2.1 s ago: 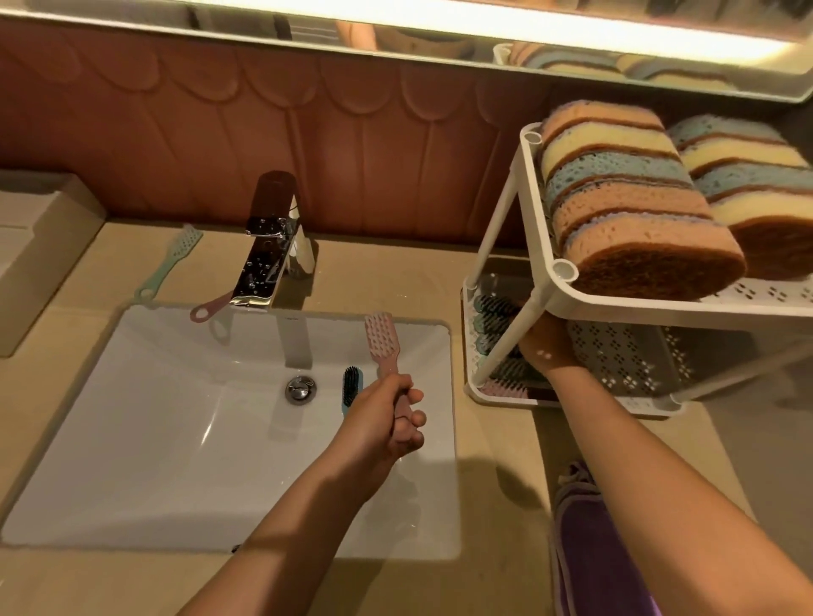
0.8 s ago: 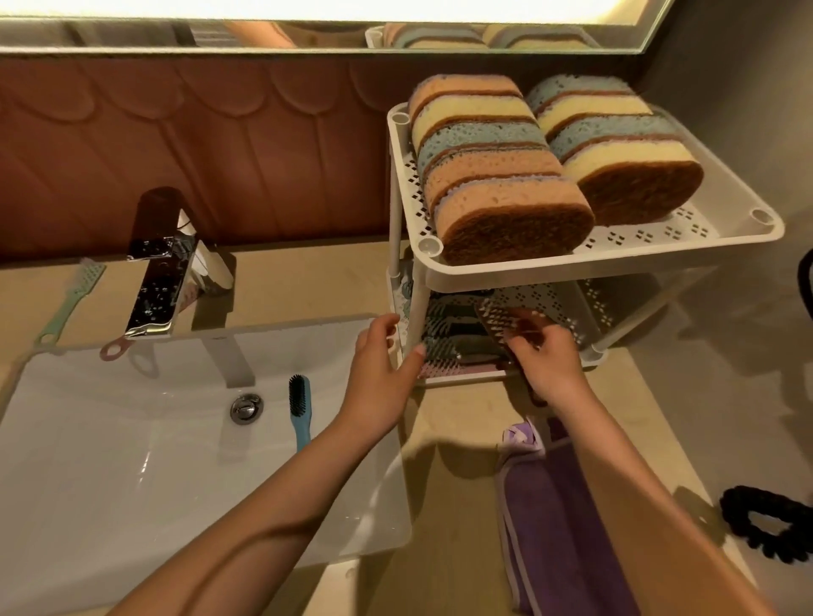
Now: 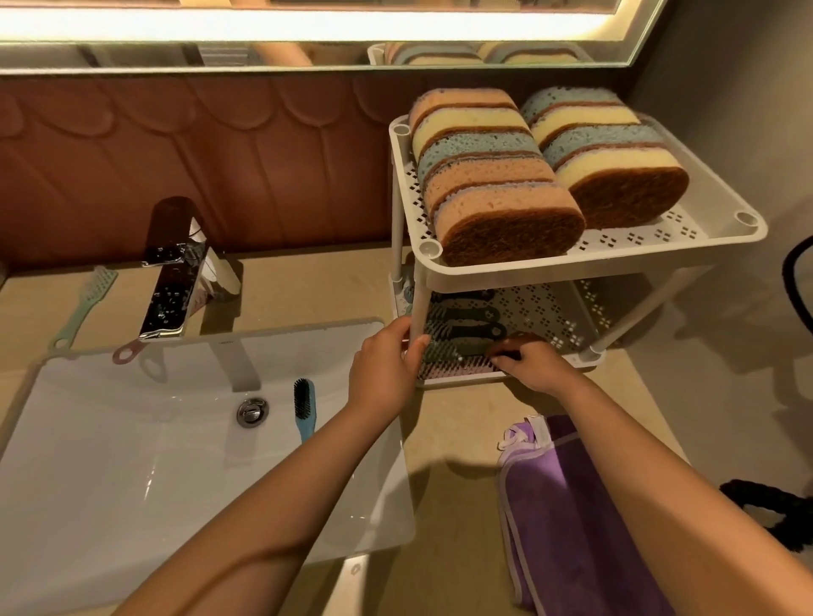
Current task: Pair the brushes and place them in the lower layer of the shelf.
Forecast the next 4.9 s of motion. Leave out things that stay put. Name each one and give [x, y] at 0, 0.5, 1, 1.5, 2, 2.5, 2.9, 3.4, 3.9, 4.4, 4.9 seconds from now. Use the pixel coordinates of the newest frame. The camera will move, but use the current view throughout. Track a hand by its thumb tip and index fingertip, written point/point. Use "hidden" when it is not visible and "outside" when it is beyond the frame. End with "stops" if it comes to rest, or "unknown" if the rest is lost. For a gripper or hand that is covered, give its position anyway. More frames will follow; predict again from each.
pink brush: [131, 349] [131, 349] [131, 349] [131, 349] [138, 323] [113, 328] [84, 337] [75, 397] [147, 433] [269, 463] [366, 442]
mint green brush: [84, 307] [84, 307] [84, 307] [84, 307] [83, 308] [87, 305] [100, 321] [33, 386] [99, 469] [219, 429] [303, 418]
left hand: [425, 328]/[424, 320] [362, 429]/[367, 426] [178, 477]/[195, 455] [54, 420]/[65, 416] [50, 326]/[30, 322] [59, 332]/[37, 325] [60, 351]/[54, 350] [3, 417]/[18, 400] [85, 535]/[101, 487] [212, 424]/[237, 437] [324, 429]/[331, 428]
right hand: [493, 357]/[486, 353] [432, 402]/[427, 404] [203, 469]/[204, 460] [59, 392]/[69, 399] [94, 353]/[128, 367] [104, 367]/[93, 373] [100, 382]/[86, 393] [107, 435]/[87, 430] [192, 465]/[161, 451] [333, 461]/[291, 463] [376, 440]/[384, 408]

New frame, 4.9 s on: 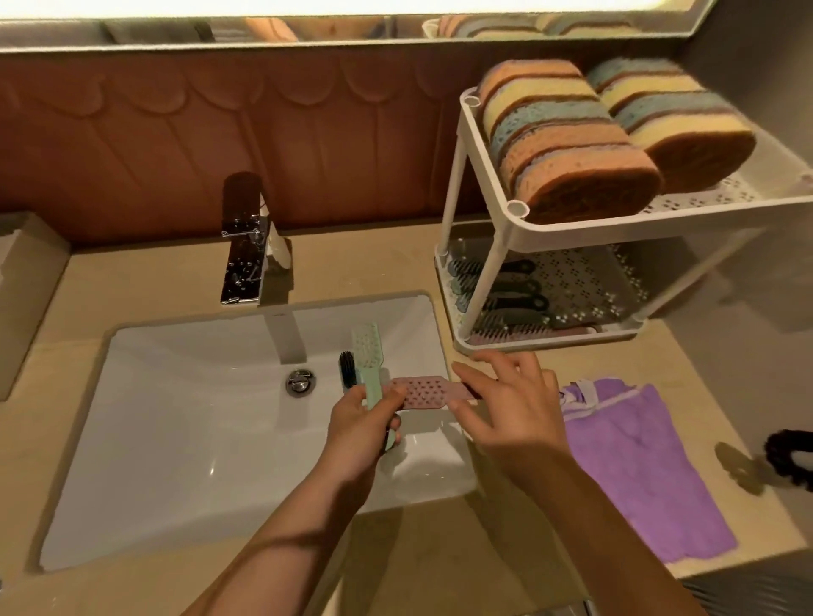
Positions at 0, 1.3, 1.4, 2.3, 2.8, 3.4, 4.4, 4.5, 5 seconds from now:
pink brush: [447, 392] [539, 303] [538, 303] [549, 312] stops
mint green brush: [372, 378] [420, 375] [418, 376] [431, 380] [489, 366] [536, 283] [531, 290] stops
left hand: [399, 385]/[404, 385] [420, 383]/[434, 389] [418, 384]/[433, 391] [422, 391]/[445, 394] [474, 388]/[491, 402] [493, 292]/[484, 298] [493, 296]/[487, 305] [494, 300]/[488, 289] [388, 404]/[393, 397]
right hand: [454, 393]/[453, 366] [532, 309]/[529, 298] [529, 310]/[528, 300] [497, 342]/[488, 339] [484, 351]/[497, 328] [543, 291]/[541, 274] [534, 292]/[524, 276] [536, 295]/[528, 281] [445, 394]/[438, 383]

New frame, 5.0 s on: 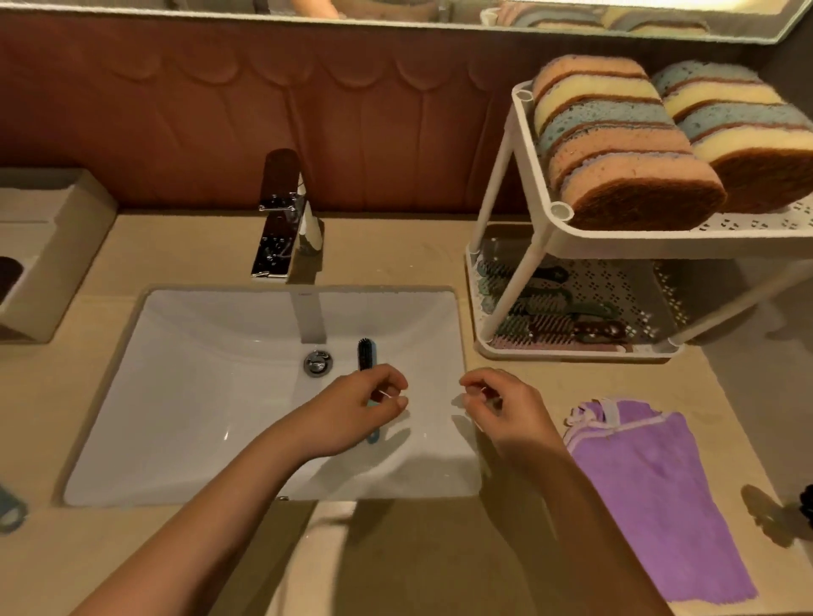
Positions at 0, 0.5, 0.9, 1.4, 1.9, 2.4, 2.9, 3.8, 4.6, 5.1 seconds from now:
mint green brush: hidden outside outside outside outside outside [26, 433] [247, 374] [395, 358] [431, 347]
teal brush with white bristles: [9, 508] [9, 508] [9, 508] [9, 508] outside outside [57, 397] [314, 395] [511, 371] [574, 301]
left hand: [405, 395]/[411, 388] [168, 431]/[180, 424] outside/[1, 497] outside outside outside outside/[22, 440] [239, 405]/[258, 385] [395, 390]/[411, 380] [440, 373]/[453, 362]
right hand: [463, 393]/[457, 381] [260, 429]/[253, 416] [57, 483]/[67, 474] outside/[10, 464] outside/[16, 460] outside/[4, 449] [85, 404]/[71, 415] [335, 397]/[316, 385] [490, 364]/[490, 346] [564, 306]/[569, 292]

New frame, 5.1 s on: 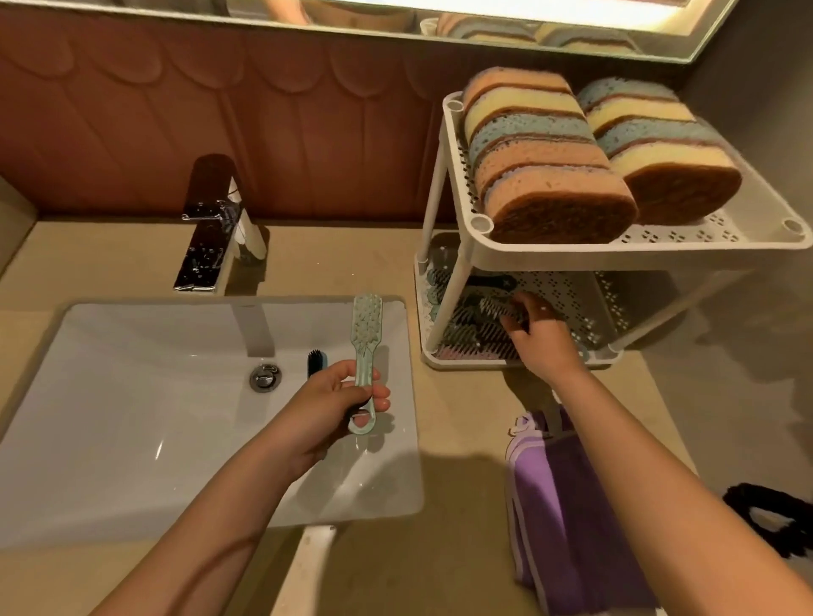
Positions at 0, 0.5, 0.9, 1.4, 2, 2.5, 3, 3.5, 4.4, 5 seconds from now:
mint green brush: [365, 362] [345, 377] [356, 385] [368, 387] [422, 400] [512, 342] [514, 280] hidden hidden hidden
teal brush with white bristles: [508, 311] [500, 290] [499, 292] [531, 304] [531, 304] hidden hidden hidden hidden hidden
left hand: [372, 389]/[385, 378] [355, 406]/[367, 393] [364, 414]/[376, 405] [373, 418]/[387, 408] [422, 434]/[418, 431] [465, 329]/[440, 274] [462, 292]/[461, 269] [461, 292]/[459, 271] [432, 360]/[431, 350] [180, 463]/[191, 460]
right hand: [504, 315]/[510, 300] [494, 288]/[510, 258] [504, 291]/[497, 284] [494, 312]/[483, 303] [413, 377]/[439, 337] [502, 341]/[514, 325] [505, 280]/[515, 265] [496, 265]/[505, 250] [477, 347]/[468, 341] [218, 452]/[211, 448]

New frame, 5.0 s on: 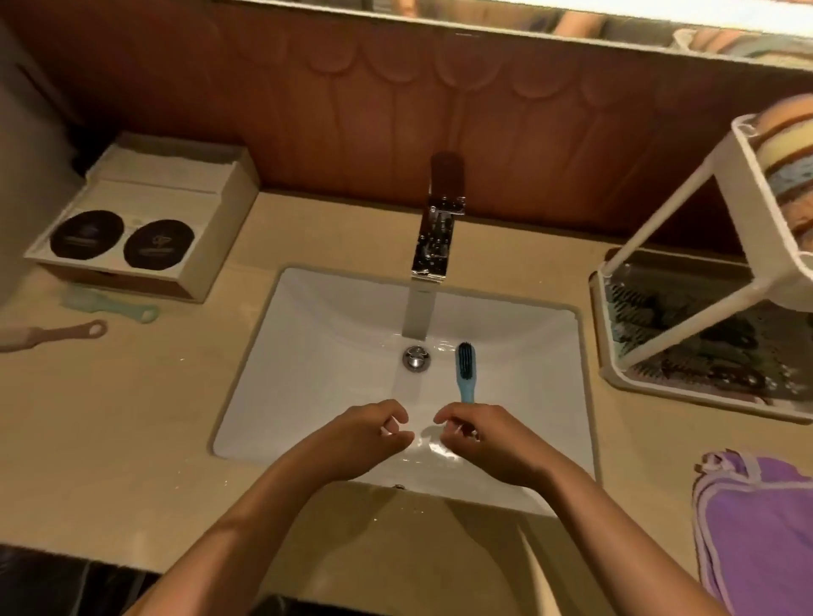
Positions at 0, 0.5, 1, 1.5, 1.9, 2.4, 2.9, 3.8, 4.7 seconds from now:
pink brush: [48, 335] [48, 335] [48, 335] [36, 346] [22, 384] [28, 343] [201, 336] [496, 405] [666, 417]
mint green brush: [109, 305] [109, 305] [109, 305] [108, 308] [116, 320] [121, 305] [276, 306] [600, 354] [760, 363]
left hand: [413, 427]/[412, 425] [171, 400]/[181, 397] [66, 339]/[68, 328] [88, 333]/[77, 325] [87, 330]/[67, 336] [9, 286]/outside [150, 335]/[168, 334] [476, 405]/[478, 423] [644, 424]/[653, 444]
right hand: [444, 424]/[427, 419] [266, 389]/[268, 388] [146, 326]/[149, 320] [131, 322]/[131, 304] [135, 331]/[140, 310] [117, 342]/[120, 326] [267, 326]/[251, 322] [587, 381]/[556, 373] [760, 382]/[758, 365]

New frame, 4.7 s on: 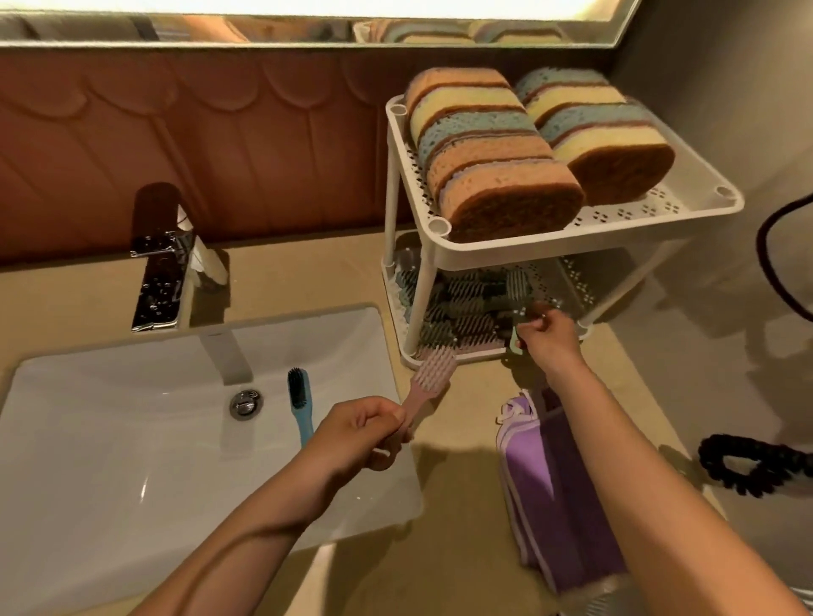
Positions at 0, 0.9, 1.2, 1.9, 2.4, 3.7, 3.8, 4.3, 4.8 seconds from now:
pink brush: [417, 399] [427, 406] [437, 386] [526, 311] [516, 298] hidden hidden hidden hidden
mint green brush: [518, 309] [494, 301] [494, 301] [494, 301] [494, 301] hidden hidden hidden hidden
blue brush with black bristles: [302, 413] [302, 413] [302, 413] [302, 413] [302, 413] [302, 413] [306, 422] [296, 423] [277, 446]
left hand: [400, 413]/[412, 430] [412, 412]/[424, 439] [426, 400]/[439, 422] [438, 313]/[430, 289] [429, 307]/[433, 303] [230, 477]/[239, 475] [228, 479]/[238, 479] [209, 486]/[219, 488] [238, 470]/[247, 475]
right hand: [522, 326]/[521, 310] [507, 317]/[502, 301] [490, 348]/[480, 343] [528, 308]/[529, 291] [504, 306]/[507, 291] [307, 452]/[316, 452] [308, 452]/[314, 453] [299, 461]/[300, 454] [258, 473]/[257, 477]

